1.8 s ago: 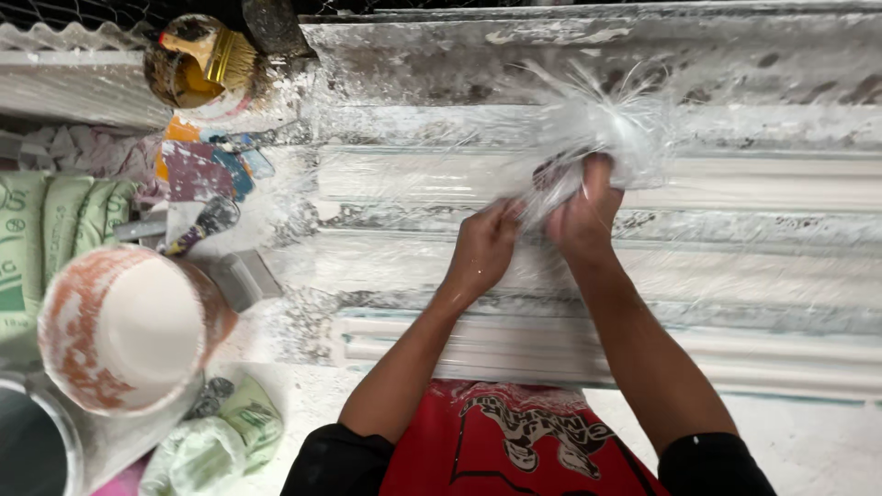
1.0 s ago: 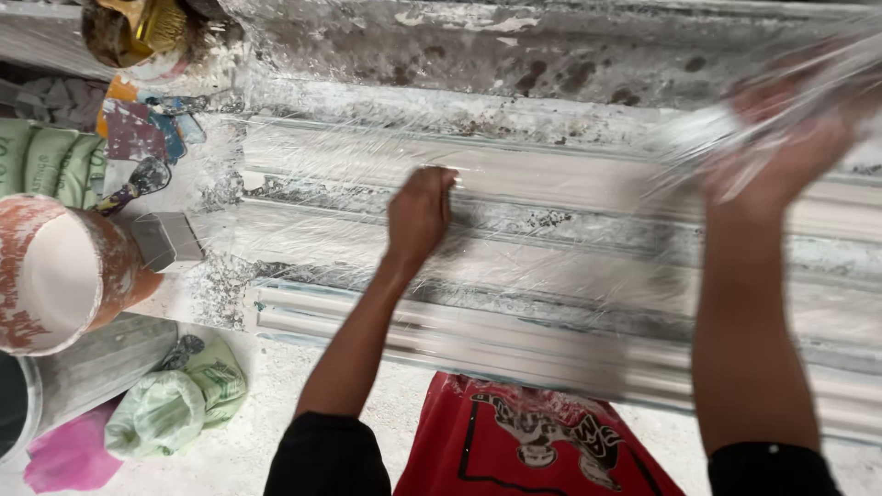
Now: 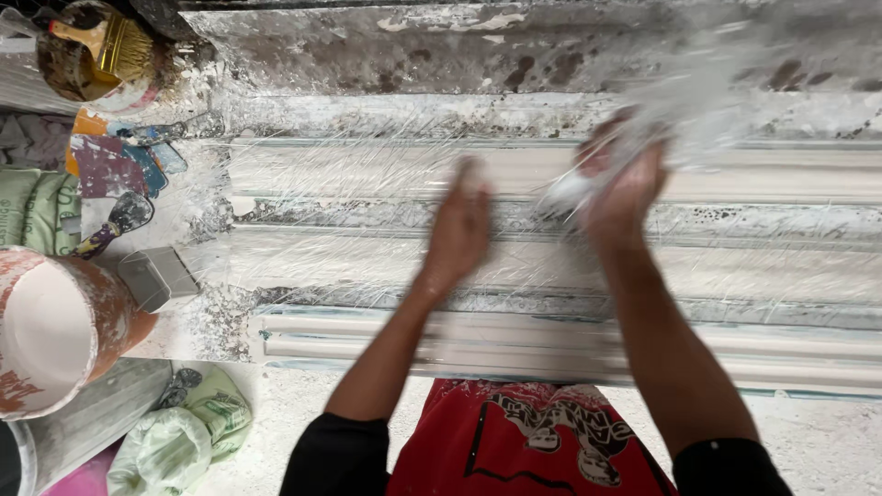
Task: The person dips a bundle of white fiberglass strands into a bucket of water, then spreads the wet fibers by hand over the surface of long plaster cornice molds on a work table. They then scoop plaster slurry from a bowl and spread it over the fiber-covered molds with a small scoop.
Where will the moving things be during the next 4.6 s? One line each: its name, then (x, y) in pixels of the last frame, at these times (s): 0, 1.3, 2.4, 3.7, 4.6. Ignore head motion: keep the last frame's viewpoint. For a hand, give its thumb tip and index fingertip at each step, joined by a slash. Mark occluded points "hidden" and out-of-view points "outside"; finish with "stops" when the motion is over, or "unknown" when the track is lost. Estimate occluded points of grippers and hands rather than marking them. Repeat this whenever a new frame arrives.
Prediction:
bundle of white fiberglass strands: (648, 131) (788, 138) outside outside outside
left hand: (458, 198)/(450, 187) (663, 213)/(659, 222) (675, 182)/(654, 162) (751, 202)/(739, 219) (787, 174)/(762, 146)
right hand: (675, 128)/(651, 118) (811, 123)/(772, 114) outside outside outside

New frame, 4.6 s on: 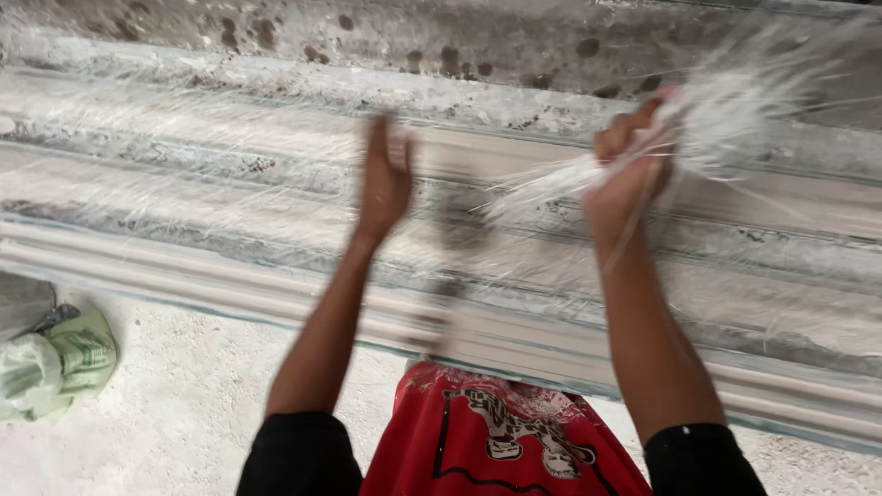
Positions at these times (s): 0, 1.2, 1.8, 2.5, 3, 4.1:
bundle of white fiberglass strands: (675, 131) (850, 125) (640, 120) (866, 155) outside outside
left hand: (408, 139)/(392, 112) (428, 153)/(423, 152) (496, 178)/(501, 161) (475, 155)/(464, 154) (614, 181)/(604, 193) (674, 176)/(658, 186)
right hand: (681, 115)/(660, 89) outside/(864, 79) (634, 109)/(613, 91) (881, 142)/(872, 100) outside outside

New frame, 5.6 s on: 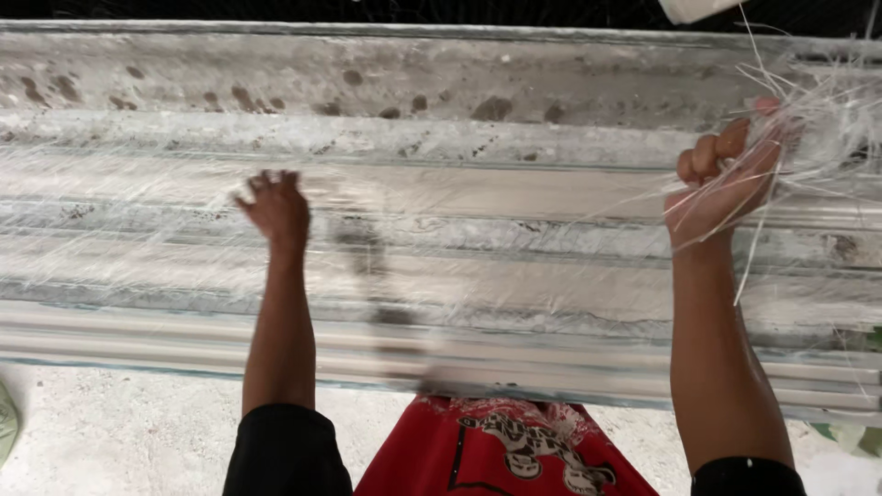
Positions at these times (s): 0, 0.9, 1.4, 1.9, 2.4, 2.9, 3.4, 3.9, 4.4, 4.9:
bundle of white fiberglass strands: (786, 138) outside (686, 173) outside (708, 199) outside (446, 141) (108, 307) outside outside
left hand: (301, 174)/(296, 166) (478, 176)/(470, 183) (619, 204)/(619, 200) (593, 183)/(583, 189) (690, 224)/(688, 200) (493, 171)/(486, 158) (384, 336)/(363, 317) outside/(125, 484) outside outside
right hand: (783, 130)/(749, 119) outside (726, 147)/(690, 125) outside (763, 169)/(735, 180) outside (436, 166)/(436, 181) (123, 447)/(150, 450) outside/(3, 478) outside

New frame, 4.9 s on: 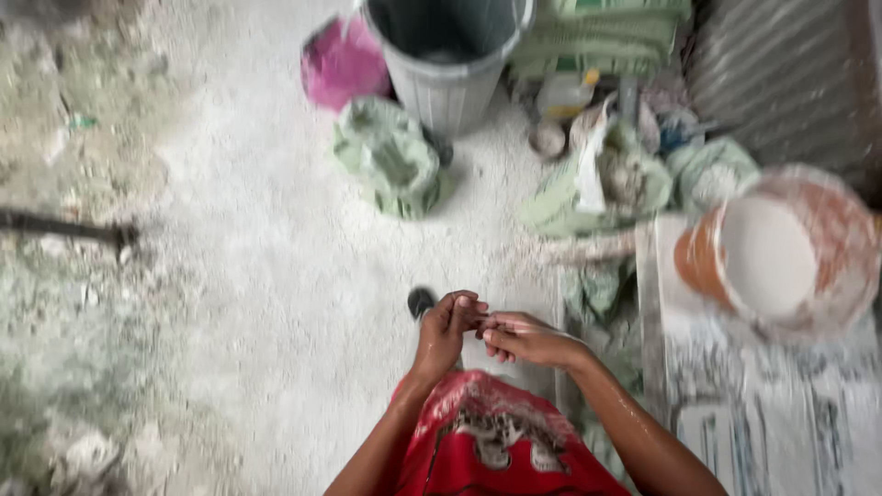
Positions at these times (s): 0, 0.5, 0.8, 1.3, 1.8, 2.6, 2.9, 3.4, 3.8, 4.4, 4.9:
bundle of white fiberglass strands: (496, 320) outside hidden hidden hidden hidden hidden hidden hidden hidden hidden
folded bundle of white fiberglass strands: hidden hidden hidden hidden (438, 104) (429, 92) (462, 26) outside (562, 33) (593, 288) outside
left hand: (464, 297)/(478, 299) outside/(467, 5) (456, 7)/(433, 4) (462, 16)/(469, 30) (446, 108)/(430, 108) (434, 96)/(430, 94) (456, 37)/(461, 21) outside (564, 5)/outside (587, 282)/(626, 255) outside
right hand: (487, 334)/(484, 341) outside outside/(478, 2) outside/(484, 7) (495, 88)/(492, 89) (494, 107)/(490, 102) (470, 42)/(470, 8) outside (550, 76)/(546, 59) (559, 301)/(560, 290) outside

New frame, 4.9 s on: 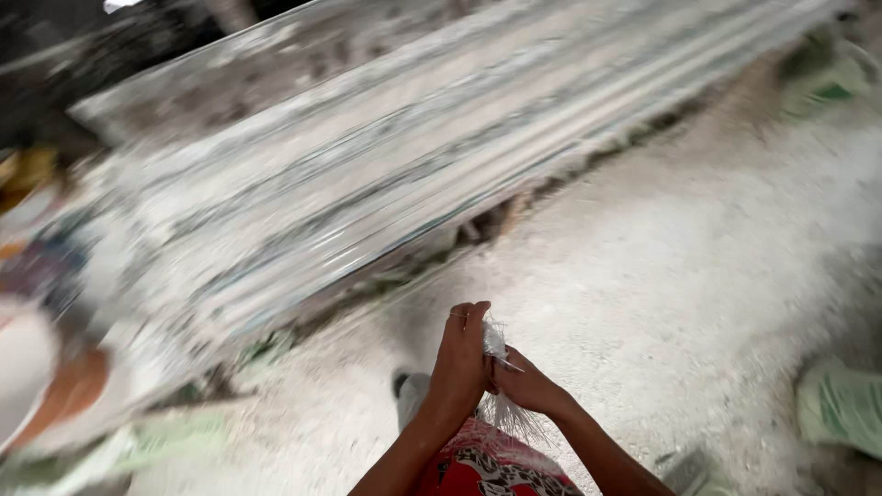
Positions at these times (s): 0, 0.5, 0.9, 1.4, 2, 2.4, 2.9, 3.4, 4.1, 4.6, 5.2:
folded bundle of white fiberglass strands: (496, 351) (672, 230) (800, 156) (842, 59) outside outside outside outside outside outside outside
left hand: (480, 352)/(484, 305) (693, 212)/(703, 161) (793, 164)/(787, 148) (815, 81)/(805, 96) outside outside/(624, 8) outside outside outside outside outside
right hand: (482, 361)/(484, 373) (666, 238)/(661, 235) (777, 165)/(763, 166) (842, 50)/(826, 52) outside outside outside outside outside outside outside

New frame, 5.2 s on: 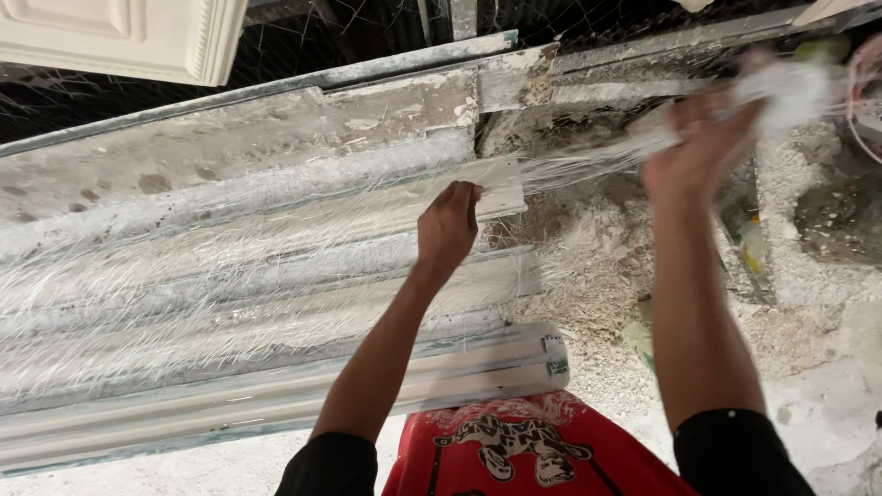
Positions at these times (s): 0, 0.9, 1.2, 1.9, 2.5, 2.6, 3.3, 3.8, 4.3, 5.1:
folded bundle of white fiberglass strands: (751, 99) (648, 141) (511, 172) (497, 126) (245, 151) (217, 150) outside outside outside outside
left hand: (478, 193)/(479, 196) (394, 198)/(393, 182) (411, 217)/(402, 201) (185, 244)/(179, 245) (62, 268)/(73, 269) (56, 265)/(61, 267) outside outside outside outside
right hand: (761, 97)/(737, 77) (660, 134)/(631, 123) (525, 156)/(502, 140) (507, 121)/(476, 97) (245, 121)/(234, 122) (216, 129)/(206, 121) outside outside outside outside

